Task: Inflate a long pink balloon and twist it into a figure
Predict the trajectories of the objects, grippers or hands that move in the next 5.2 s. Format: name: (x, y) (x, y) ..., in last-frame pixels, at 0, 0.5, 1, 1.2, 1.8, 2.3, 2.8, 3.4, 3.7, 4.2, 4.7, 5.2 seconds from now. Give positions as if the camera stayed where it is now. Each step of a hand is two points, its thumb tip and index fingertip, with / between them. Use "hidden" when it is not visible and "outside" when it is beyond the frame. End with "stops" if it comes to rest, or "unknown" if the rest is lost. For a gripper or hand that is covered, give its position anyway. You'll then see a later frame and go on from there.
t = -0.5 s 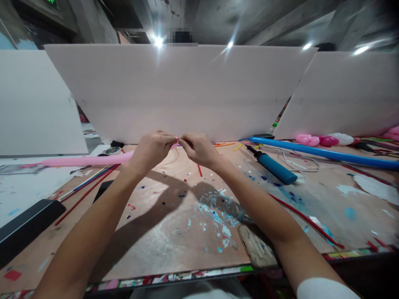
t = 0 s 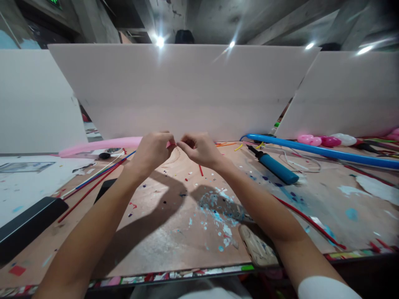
long pink balloon: (112, 143) (110, 148) (116, 156) (115, 155) (123, 165) (127, 165) (126, 171) (152, 168) (147, 177) (142, 179) (130, 176) (105, 167)
left hand: (175, 144)/(174, 146) (174, 141)/(177, 142) (183, 136)/(186, 137) (181, 137)/(190, 133) (182, 150)/(198, 124) (185, 149)/(192, 125) (186, 150)/(195, 121) (187, 126)/(190, 132) (183, 134)/(185, 141) (183, 136)/(191, 138) (179, 123)/(182, 124) (179, 141)/(176, 125)
right hand: (177, 144)/(180, 149) (173, 144)/(174, 144) (180, 134)/(172, 134) (181, 136)/(171, 134) (189, 127)/(190, 137) (190, 128)/(193, 139) (192, 126)/(191, 133) (194, 129)/(199, 138) (193, 144)/(200, 148) (187, 142)/(191, 148) (188, 134)/(188, 139) (222, 102)/(220, 106)

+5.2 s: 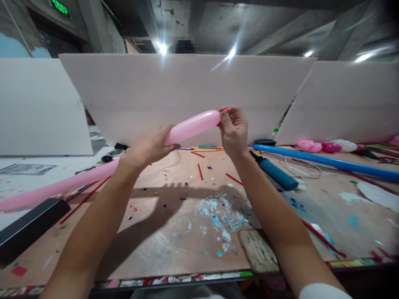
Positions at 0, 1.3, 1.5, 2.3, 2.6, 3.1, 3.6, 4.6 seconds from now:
long pink balloon: (109, 169) (199, 129) (193, 92) (163, 52) (162, 20) (199, 48) (166, 74) (155, 93)
gold smartphone in clear case: (259, 251) (259, 251) (259, 251) (259, 251) (259, 251) (259, 251) (259, 251) (271, 245)
left hand: (180, 146)/(177, 130) (131, 132)/(118, 124) (132, 127)/(126, 128) (149, 124)/(148, 128) (163, 123)/(157, 124) unknown

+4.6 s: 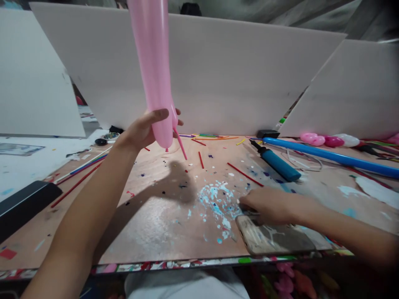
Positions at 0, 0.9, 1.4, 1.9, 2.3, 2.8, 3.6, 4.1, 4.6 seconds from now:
long pink balloon: (154, 54) (150, 55) (150, 54) (156, 59) (165, 54) (175, 52) (158, 25) (175, 8) (171, 18)
gold smartphone in clear case: (273, 236) (274, 231) (250, 169) (272, 230) (255, 231) stops
left hand: (171, 112)/(175, 110) (168, 113)/(172, 110) (166, 113)/(171, 109) (167, 116)/(172, 112) (172, 123)/(177, 118) (170, 132)/(183, 123) (186, 120)/(184, 119) (145, 115)/(155, 115) (149, 110)/(152, 120)
right hand: (259, 218)/(252, 215) (268, 232)/(266, 225) (247, 167)/(251, 169) (265, 225)/(259, 215) (233, 195)/(227, 190) (185, 121)/(195, 126) (183, 129)/(187, 123) (212, 115)/(217, 112) (242, 101)/(223, 105)

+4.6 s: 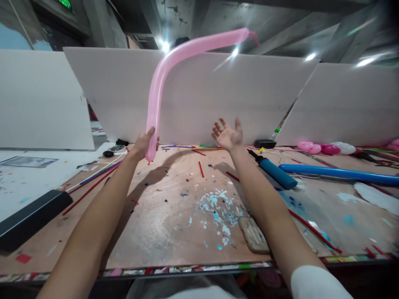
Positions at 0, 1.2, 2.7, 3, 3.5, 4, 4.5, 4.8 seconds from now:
long pink balloon: (173, 58) (144, 60) (142, 79) (133, 128) (149, 162) (146, 164) (166, 143) (168, 140)
left hand: (155, 125)/(157, 133) (152, 115)/(168, 135) (176, 141)/(177, 121) (178, 150)/(183, 143) (175, 160)/(169, 159) (171, 160)/(172, 162) (171, 149)/(170, 145) (171, 149)/(171, 136)
right hand: (235, 116)/(219, 119) (168, 141)/(165, 147) (185, 134)/(184, 148) (192, 146)/(197, 158) (187, 151)/(196, 157) (183, 157)/(178, 145) (198, 145)/(197, 135) (197, 137)/(197, 141)

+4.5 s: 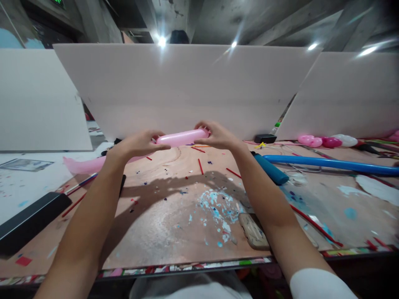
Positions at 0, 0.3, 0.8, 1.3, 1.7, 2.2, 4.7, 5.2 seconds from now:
long pink balloon: (163, 141) (166, 139) (169, 136) (174, 134) (174, 134) (173, 128) (112, 95) (158, 133)
left hand: (168, 147)/(167, 143) (168, 148)/(168, 134) (172, 145)/(171, 135) (170, 146)/(169, 140) (172, 145)/(168, 139) (166, 141)/(166, 124) (33, 67)/(76, 68) (118, 108)/(146, 111)
right hand: (196, 142)/(195, 132) (194, 134)/(195, 139) (196, 131)/(197, 122) (206, 129)/(208, 116) (203, 129)/(204, 113) (207, 123)/(208, 111) (182, 150)/(177, 126) (170, 132)/(159, 150)

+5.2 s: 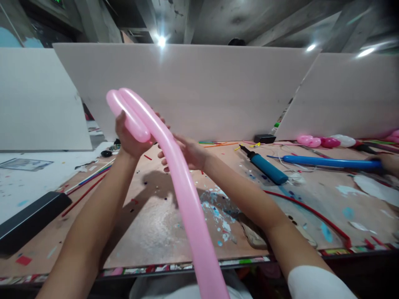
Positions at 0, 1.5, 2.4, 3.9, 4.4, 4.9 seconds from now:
long pink balloon: (159, 133) (126, 93) (146, 78) (137, 96) (134, 88) (134, 86)
left hand: (119, 108)/(146, 111) (149, 95)/(156, 103) (130, 57)/(149, 62) (132, 99)/(151, 86) (124, 94)/(150, 81) (132, 96)/(153, 82)
right hand: (170, 132)/(160, 149) (172, 132)/(174, 138) (175, 108)/(180, 91) (176, 129)/(172, 117) (174, 133)/(177, 108) (180, 134)/(173, 119)

